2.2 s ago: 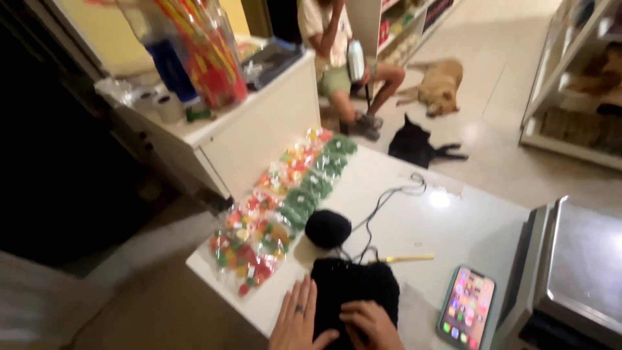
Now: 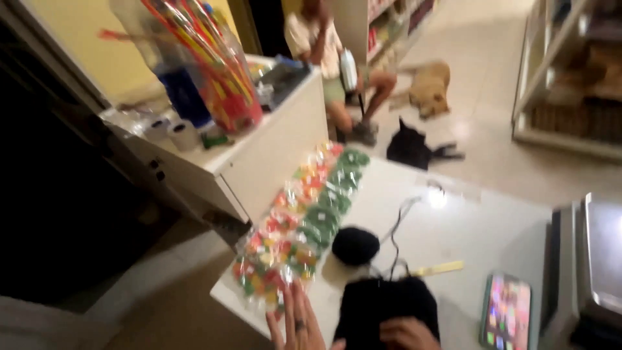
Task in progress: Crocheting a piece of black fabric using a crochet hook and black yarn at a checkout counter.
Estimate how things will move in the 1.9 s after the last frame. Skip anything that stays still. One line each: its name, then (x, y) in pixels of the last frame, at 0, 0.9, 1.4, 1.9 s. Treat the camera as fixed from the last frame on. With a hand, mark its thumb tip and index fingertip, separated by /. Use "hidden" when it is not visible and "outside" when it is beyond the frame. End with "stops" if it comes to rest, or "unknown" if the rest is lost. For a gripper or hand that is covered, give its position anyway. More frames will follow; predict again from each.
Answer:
left hand: (331, 331)/(300, 288) (331, 315)/(298, 283) stops

